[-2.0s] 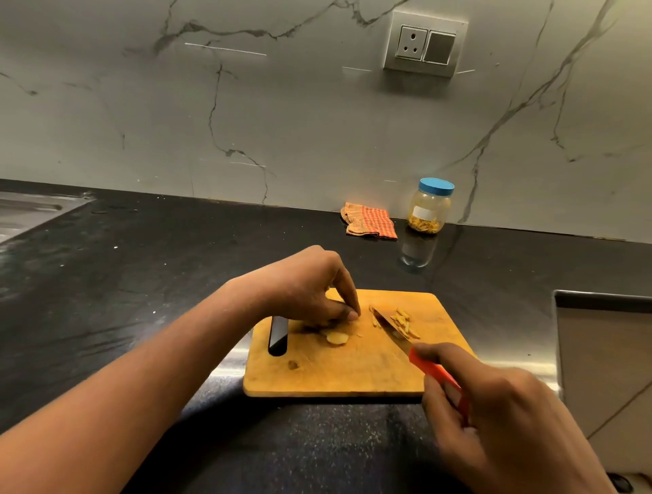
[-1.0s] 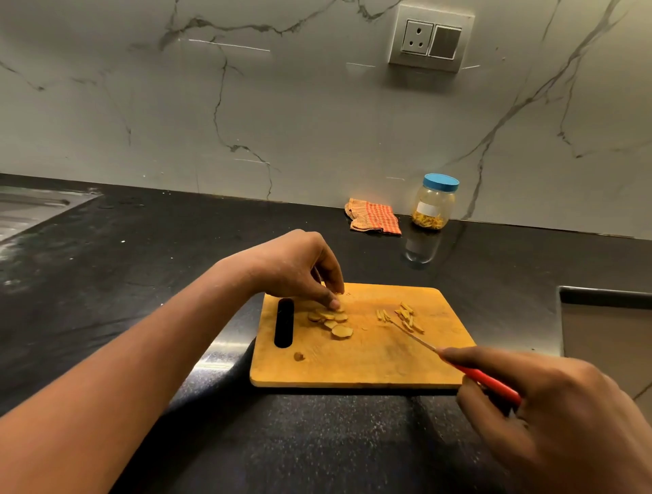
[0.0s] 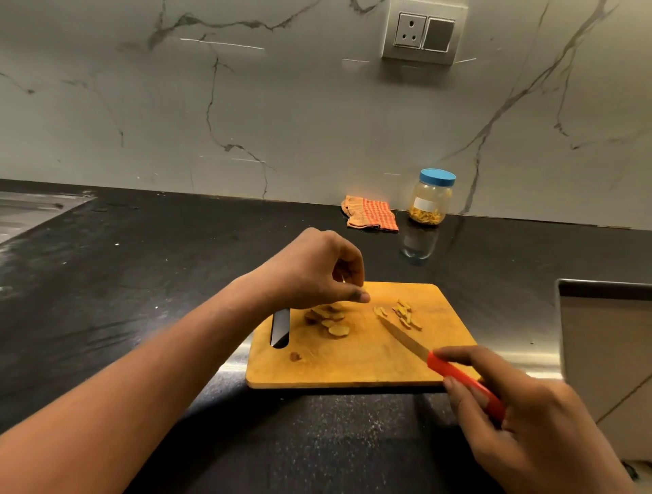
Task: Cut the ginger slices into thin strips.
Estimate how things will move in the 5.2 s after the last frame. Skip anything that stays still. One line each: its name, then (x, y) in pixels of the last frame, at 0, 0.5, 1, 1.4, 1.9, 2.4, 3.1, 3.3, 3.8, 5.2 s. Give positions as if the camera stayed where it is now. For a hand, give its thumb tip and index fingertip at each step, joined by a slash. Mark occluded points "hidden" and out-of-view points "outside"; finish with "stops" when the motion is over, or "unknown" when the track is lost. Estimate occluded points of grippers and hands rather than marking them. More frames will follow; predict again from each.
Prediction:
red-handled knife: (435, 362) (426, 348) (420, 351) (409, 352) (410, 353) (407, 350) (418, 354) (414, 348) (400, 350) (389, 342)
ginger slice: (357, 290) (362, 318) stops
left hand: (369, 294)/(365, 284) (360, 313)/(371, 309) (359, 313)/(369, 312) (358, 316)/(368, 314) (361, 331)/(371, 322) (358, 331)/(370, 321) (361, 339)/(371, 322) (365, 344)/(372, 322) (367, 344)/(372, 318) (359, 349)/(368, 320)
right hand: (447, 406)/(429, 371) (432, 384)/(416, 349) (419, 394)/(400, 362) (416, 396)/(398, 359) (421, 393)/(400, 358) (416, 385)/(396, 352) (429, 399)/(407, 369) (423, 390)/(402, 363) (404, 392)/(388, 362) (386, 388)/(373, 355)

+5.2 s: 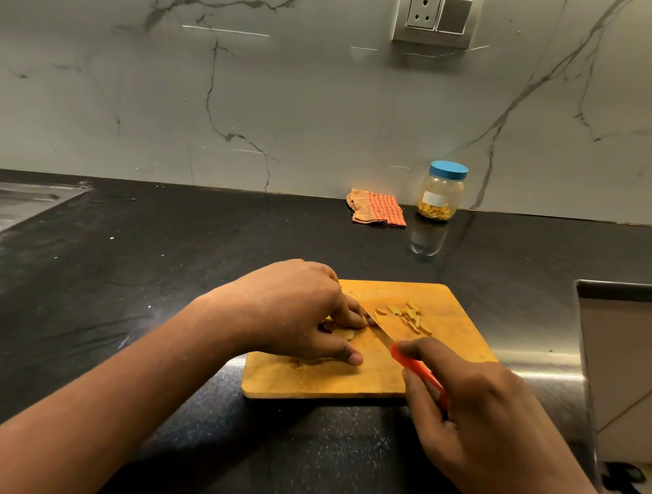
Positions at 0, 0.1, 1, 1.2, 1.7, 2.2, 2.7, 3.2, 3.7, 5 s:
red-handled knife: (398, 351) (396, 348) (407, 360) (405, 358) (420, 368) (426, 374) (431, 361) (426, 354) (441, 348) (432, 368)
ginger slice: hidden hidden hidden hidden hidden (341, 310) (339, 307) (342, 309) (370, 319) (370, 324)
left hand: (365, 357)/(374, 324) (365, 357)/(374, 323) (366, 355)/(374, 321) (366, 355)/(373, 321) (367, 349)/(371, 322) (346, 328)/(353, 306) (341, 300)/(352, 288) (323, 304)/(359, 304) (372, 312)/(384, 303) (362, 326)/(377, 321)
right hand: (394, 402)/(380, 365) (393, 394)/(378, 358) (409, 415)/(391, 380) (405, 409)/(390, 375) (426, 419)/(407, 387) (435, 428)/(418, 397) (442, 406)/(424, 369) (432, 395)/(418, 360) (443, 385)/(435, 355) (436, 408)/(420, 372)

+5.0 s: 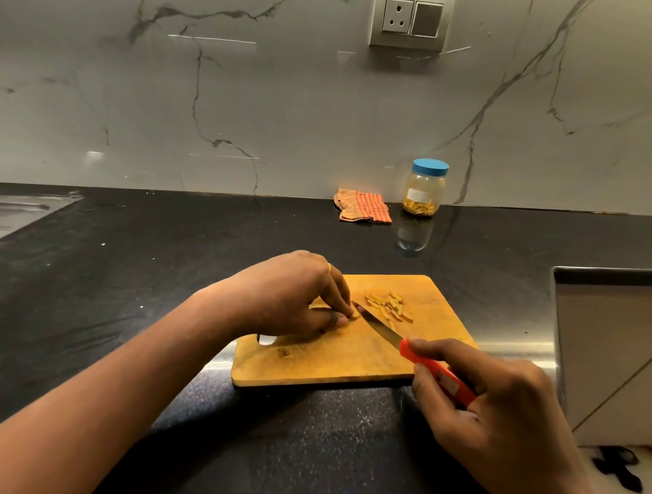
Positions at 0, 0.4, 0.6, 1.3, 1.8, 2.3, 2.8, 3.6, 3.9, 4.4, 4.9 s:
red-handled knife: (407, 348) (410, 349) (410, 350) (389, 342) (408, 347) (401, 348) (393, 342) (403, 351) (402, 346) (397, 352) (377, 340)
right hand: (411, 384)/(397, 353) (414, 382)/(399, 354) (413, 389)/(397, 357) (391, 375)/(378, 346) (413, 385)/(392, 357) (405, 404)/(386, 371) (394, 371)/(378, 339) (413, 386)/(397, 359) (405, 391)/(393, 362) (400, 390)/(384, 367) (371, 372)/(367, 348)

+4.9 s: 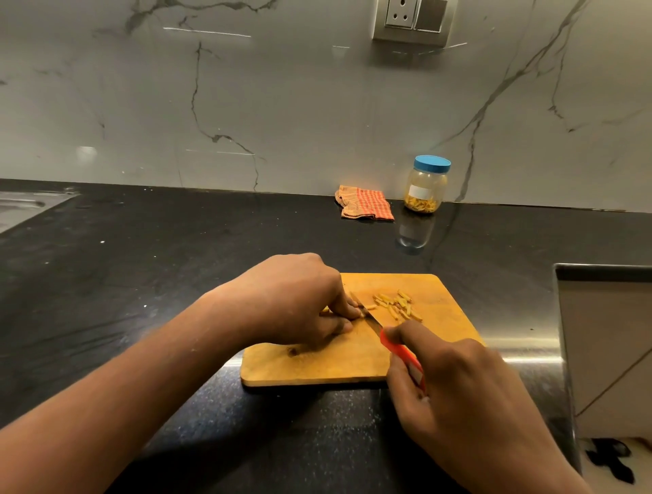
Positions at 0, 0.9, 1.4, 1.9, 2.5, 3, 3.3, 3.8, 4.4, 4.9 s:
red-handled knife: (388, 338) (413, 346) (406, 350) (404, 352) (413, 361) (413, 351) (409, 351) (409, 350) (393, 359) (413, 350)
left hand: (355, 323)/(364, 312) (342, 311)/(361, 307) (344, 314)/(364, 311) (350, 315)/(367, 310) (354, 313)/(369, 308) (352, 315)/(369, 309) (352, 315)/(369, 309) (347, 316)/(358, 310) (335, 287)/(366, 258) (325, 300)/(351, 278)
right hand: (384, 371)/(378, 346) (416, 387)/(401, 355) (411, 388)/(393, 357) (409, 391)/(400, 363) (423, 399)/(408, 377) (421, 386)/(404, 353) (417, 389)/(399, 355) (415, 388)/(398, 355) (404, 395)/(390, 362) (416, 392)/(405, 362)

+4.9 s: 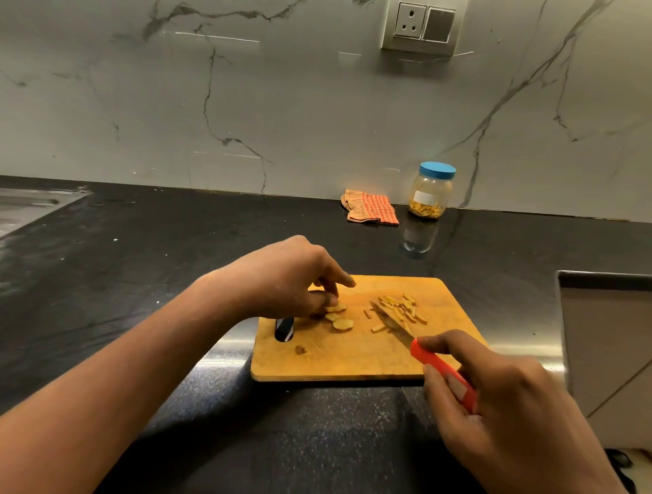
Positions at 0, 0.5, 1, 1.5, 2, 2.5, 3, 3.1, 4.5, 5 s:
red-handled knife: (419, 349) (430, 344) (416, 342) (414, 340) (415, 342) (417, 342) (418, 342) (418, 342) (402, 342) (416, 361)
ginger slice: (336, 308) (339, 310) (344, 309) (349, 292) (365, 306) (359, 310) (356, 313) (358, 313) (364, 313) (365, 313)
left hand: (332, 300)/(358, 280) (338, 308)/(361, 284) (346, 305)/(366, 282) (350, 283)/(364, 276) (368, 293)/(378, 289) (364, 303)/(372, 297) (358, 308)/(369, 300) (362, 308)/(369, 300) (368, 310)/(366, 305) (368, 308)/(365, 303)
right hand: (421, 389)/(411, 361) (433, 383)/(424, 351) (415, 378)/(410, 345) (415, 373)/(412, 343) (412, 373)/(409, 344) (416, 371)/(412, 344) (416, 371)/(413, 341) (414, 372)/(412, 342) (399, 365)/(392, 337) (424, 414)/(409, 372)

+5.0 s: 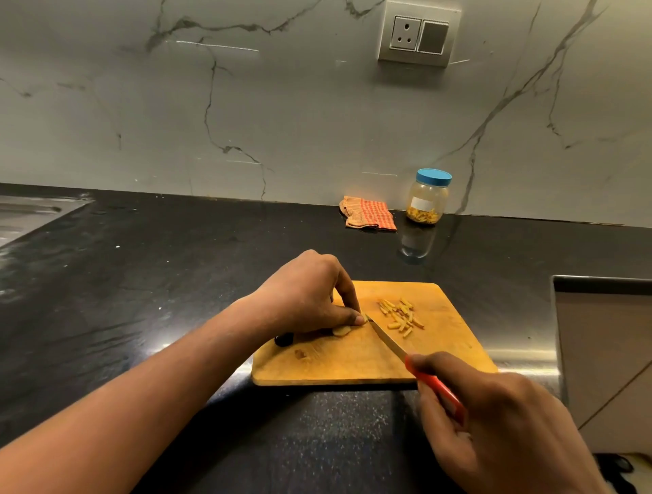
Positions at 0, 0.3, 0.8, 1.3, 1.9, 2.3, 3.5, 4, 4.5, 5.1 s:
red-handled knife: (413, 365) (434, 336) (415, 350) (405, 349) (390, 337) (409, 355) (387, 341) (402, 351) (404, 351) (406, 359)
left hand: (366, 313)/(363, 308) (367, 313)/(363, 307) (364, 312)/(364, 306) (363, 312)/(363, 307) (362, 313)/(362, 308) (362, 312)/(362, 307) (355, 312)/(360, 309) stops
right hand: (421, 416)/(405, 375) (441, 367)/(425, 334) (415, 387)/(403, 350) (402, 396)/(390, 362) (383, 350)/(375, 319) (415, 385)/(402, 359) (376, 360)/(372, 326) (404, 380)/(394, 349) (401, 391)/(392, 356) (413, 394)/(398, 366)

